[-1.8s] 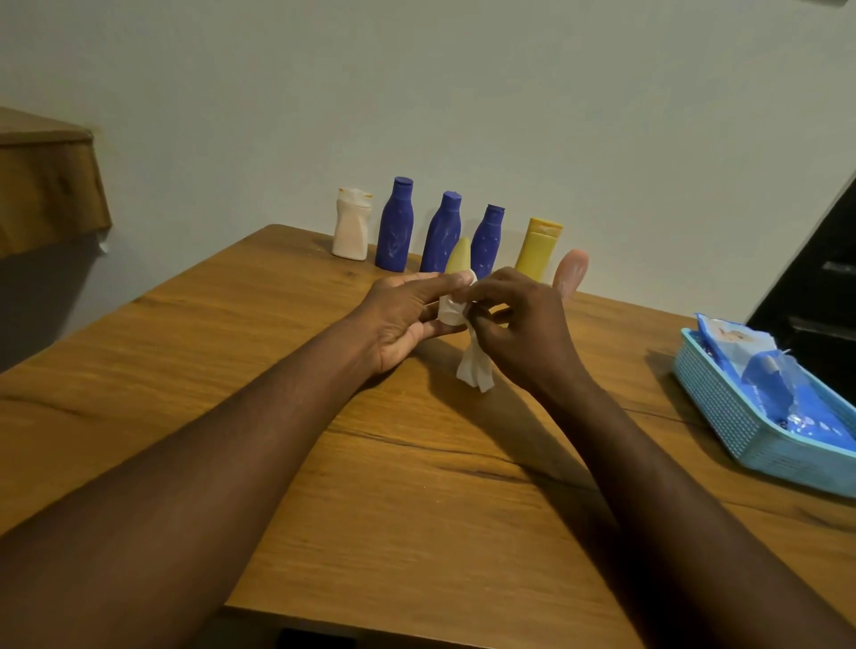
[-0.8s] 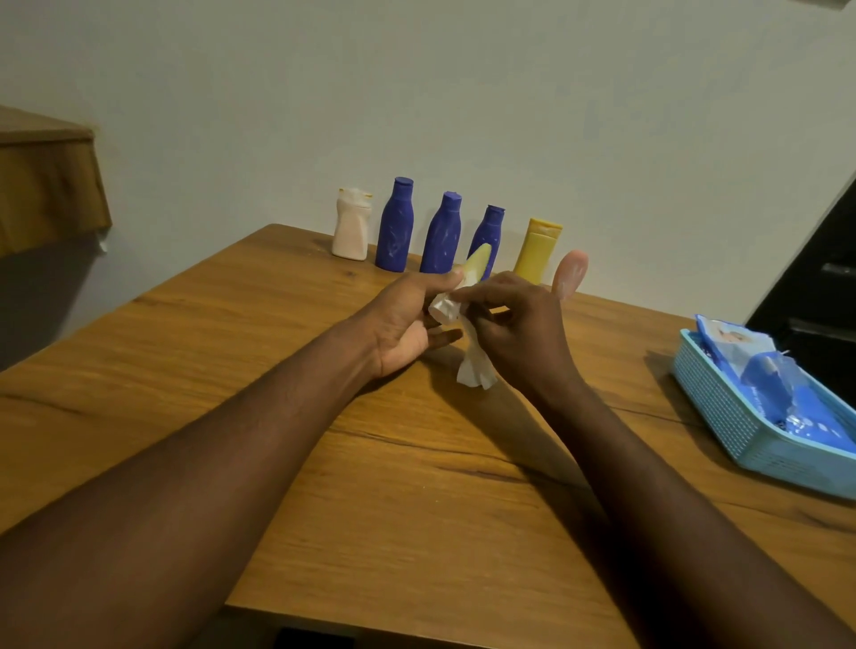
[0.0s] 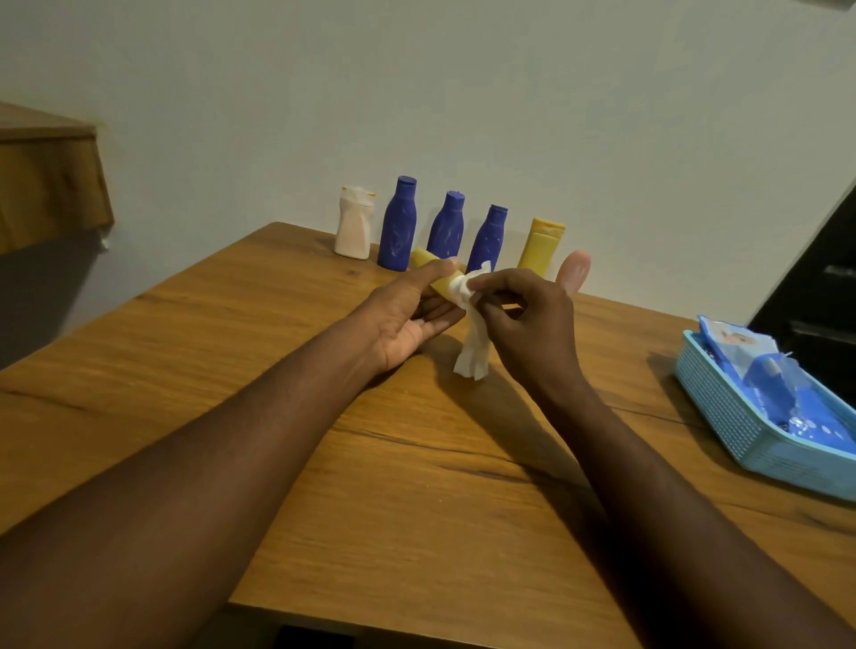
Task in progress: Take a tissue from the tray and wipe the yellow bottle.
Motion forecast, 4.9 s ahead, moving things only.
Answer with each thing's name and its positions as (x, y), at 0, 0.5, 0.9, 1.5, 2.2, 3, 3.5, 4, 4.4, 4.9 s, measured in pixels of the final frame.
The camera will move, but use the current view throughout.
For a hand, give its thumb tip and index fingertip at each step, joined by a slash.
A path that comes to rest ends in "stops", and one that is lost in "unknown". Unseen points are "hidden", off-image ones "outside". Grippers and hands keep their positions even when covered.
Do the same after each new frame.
pale yellow squeeze bottle with white cap: (439, 277) (439, 274) (440, 278) (455, 284) (476, 301) (485, 318) (484, 308) (460, 284) (483, 284) (462, 272)
white tissue: (473, 324) (468, 316) (470, 321) (474, 326) (492, 310) (514, 317) (482, 337) (475, 321) (502, 310) (477, 305)
left hand: (460, 269)/(449, 275) (458, 265)/(452, 275) (462, 271)/(457, 280) (468, 287)/(461, 290) (484, 291)/(481, 303) (491, 315)/(476, 323) (496, 308)/(482, 307) (486, 288)/(457, 277) (488, 301)/(475, 274) (468, 290)/(453, 267)
right hand: (478, 297)/(474, 282) (475, 300)/(468, 287) (474, 303)/(467, 293) (485, 294)/(474, 275) (501, 293)/(497, 278) (529, 291)/(516, 276) (502, 310)/(492, 295) (493, 296)/(483, 286) (514, 280)/(513, 273) (476, 304)/(472, 304)

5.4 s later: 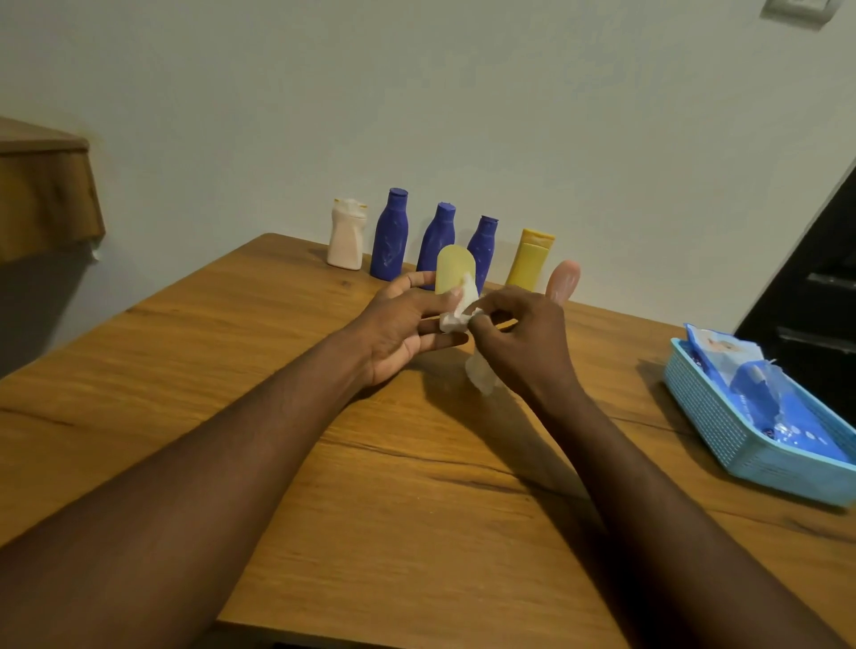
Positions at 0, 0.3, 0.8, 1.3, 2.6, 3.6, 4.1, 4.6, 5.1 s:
pale yellow squeeze bottle with white cap: (453, 284) (469, 301) (469, 308) (475, 313) (486, 308) (463, 286) (453, 279) (445, 271) (442, 273)
white tissue: (465, 313) (478, 281) (470, 287) (481, 283) (506, 320) (458, 325) (472, 321) (458, 312) (453, 312)
left hand: (461, 297)/(448, 279) (475, 314)/(467, 286) (479, 323)/(466, 290) (484, 327)/(472, 290) (480, 328)/(481, 299) (447, 291)/(458, 302) (466, 293)/(470, 308) (450, 291)/(453, 297) (446, 287)/(450, 294)
right hand: (475, 309)/(468, 310) (488, 303)/(478, 289) (491, 310)/(469, 304) (502, 294)/(477, 296) (519, 288)/(501, 282) (466, 316)/(469, 310) (479, 302)/(473, 299) (460, 313)/(469, 291) (461, 321)/(465, 300)

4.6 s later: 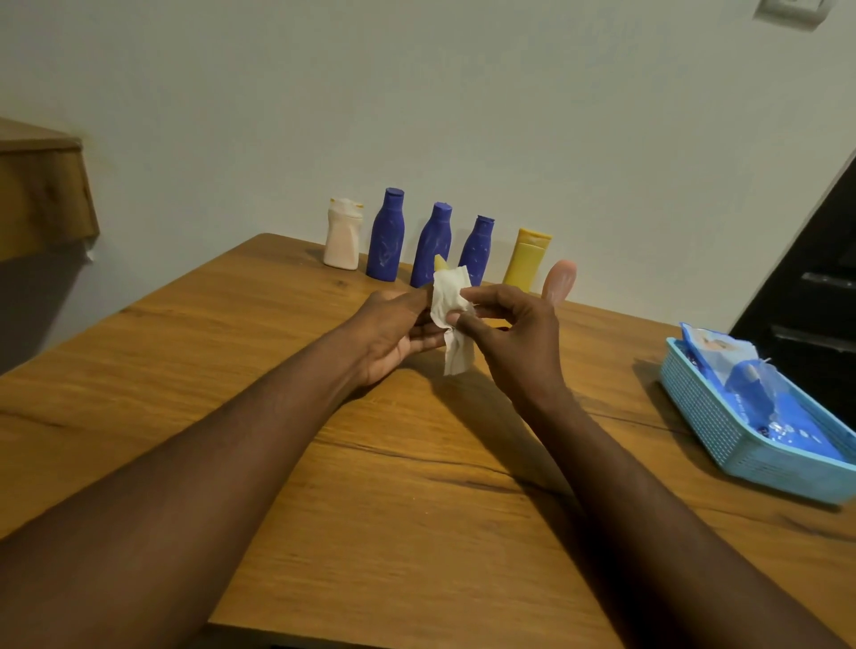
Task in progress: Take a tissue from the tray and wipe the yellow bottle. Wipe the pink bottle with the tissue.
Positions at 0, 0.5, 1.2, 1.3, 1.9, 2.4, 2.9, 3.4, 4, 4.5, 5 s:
pale yellow squeeze bottle with white cap: (440, 270) (438, 273) (474, 292) (473, 290) (539, 294) (621, 356) (622, 371) stops
white tissue: (453, 312) (449, 311) (503, 324) (498, 325) (576, 331) (678, 413) (666, 435) (668, 443) (676, 277) (639, 285) (626, 306)
left hand: (445, 290)/(449, 297) (442, 287)/(446, 294) (474, 311)/(475, 306) (477, 312)/(478, 299) (536, 320)/(536, 296) (607, 383)/(616, 363) (606, 395)/(612, 365) (600, 406)/(606, 360) (585, 292)/(584, 262) (575, 251)/(578, 247) (574, 258)/(573, 261)
right hand: (456, 313)/(464, 291) (457, 321)/(461, 299) (513, 303)/(502, 296) (504, 304)/(494, 299) (572, 301)/(560, 307) (682, 381)/(644, 372) (682, 396)/(647, 372) (687, 405)/(653, 380) (698, 274)/(669, 264) (645, 255)/(627, 258) (628, 276)/(615, 276)

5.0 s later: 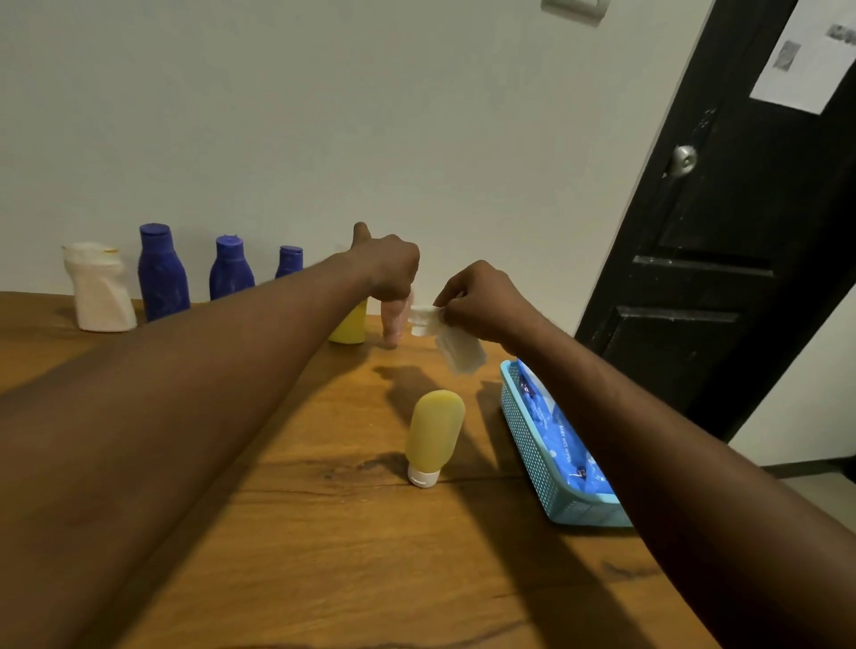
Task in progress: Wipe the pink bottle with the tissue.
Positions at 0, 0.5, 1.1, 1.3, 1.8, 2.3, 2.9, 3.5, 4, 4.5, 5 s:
white tissue: (452, 337) (438, 313) (261, 461) (234, 423) (184, 453) (208, 433) (159, 475) (193, 446) (186, 442) (175, 455) (211, 407)
pink squeeze bottle: (395, 316) (356, 304) (230, 455) (221, 448) (188, 477) (199, 477) (187, 433) (189, 438) (198, 432) (204, 433) (213, 443)
left hand: (400, 283)/(397, 289) (364, 254)/(371, 251) (215, 401)/(233, 404) (189, 396)/(214, 406) (181, 402)/(212, 389) (179, 444)/(215, 386) (164, 407)/(181, 354) (176, 403)/(203, 386) (184, 403)/(215, 380) (190, 404)/(230, 394) (200, 411)/(238, 388)
right hand: (448, 305)/(438, 304) (446, 268)/(420, 267) (267, 434)/(262, 421) (243, 419)/(234, 384) (193, 452)/(160, 437) (209, 435)/(194, 414) (96, 514)/(118, 468) (193, 461)/(171, 429) (179, 456)/(161, 424) (178, 480)/(146, 449) (219, 421)/(200, 394)

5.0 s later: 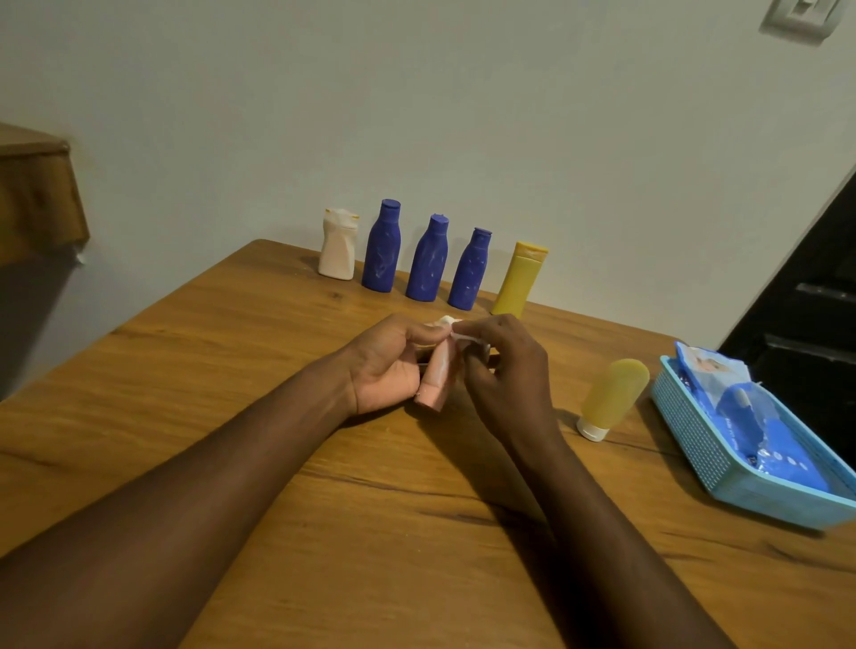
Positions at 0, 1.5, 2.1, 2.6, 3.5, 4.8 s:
white tissue: (460, 336) (420, 355) (472, 334) (468, 335) (486, 339) (460, 340)
pink squeeze bottle: (439, 367) (423, 359) (446, 369) (449, 367) (467, 359) (445, 346)
left hand: (449, 338)/(461, 329) (433, 335)/(441, 332) (451, 340)/(467, 334) (458, 348)/(469, 330) (468, 353)/(475, 316) (442, 324)/(457, 316)
right hand: (464, 347)/(454, 325) (428, 370)/(416, 364) (479, 330)/(477, 318) (480, 340)/(463, 323) (502, 335)/(487, 324) (466, 352)/(457, 336)

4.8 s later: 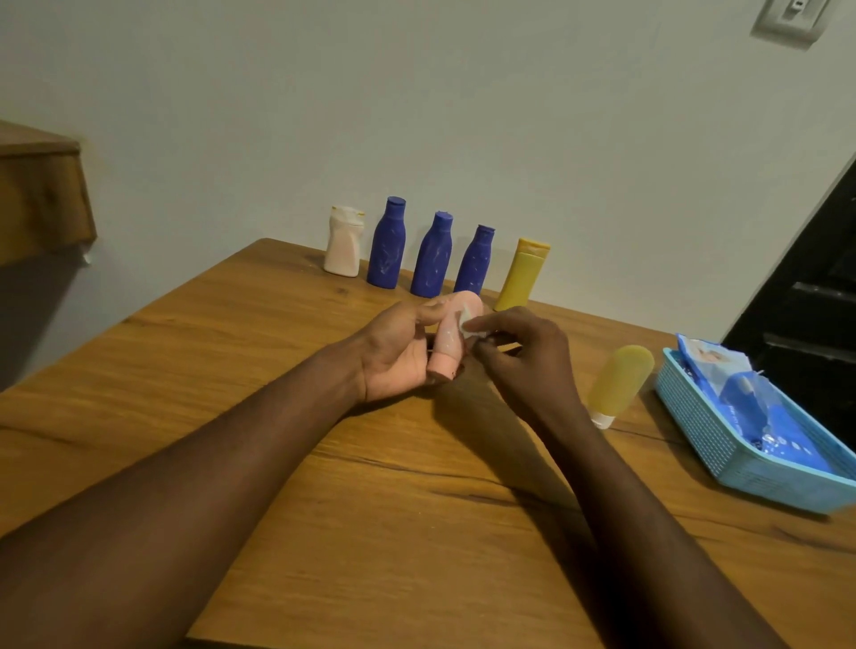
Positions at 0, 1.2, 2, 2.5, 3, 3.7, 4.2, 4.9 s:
white tissue: (468, 327) (430, 361) (461, 334) (487, 323) (479, 303) (491, 313) (458, 354) (439, 357)
pink squeeze bottle: (453, 335) (458, 330) (455, 348) (465, 348) (465, 354) (469, 354) (440, 307) (469, 305)
left hand: (451, 312)/(465, 305) (453, 319)/(459, 323) (454, 323)/(461, 331) (470, 330)/(480, 335) (478, 339)/(485, 320) (481, 337)/(484, 313) (443, 287)/(435, 287) (458, 278)/(455, 289)
right hand: (475, 338)/(466, 323) (445, 372)/(427, 366) (462, 341)/(452, 333) (499, 314)/(497, 301) (508, 319)/(490, 320) (506, 319)/(486, 303) (465, 340)/(461, 330) (466, 348)/(468, 323)

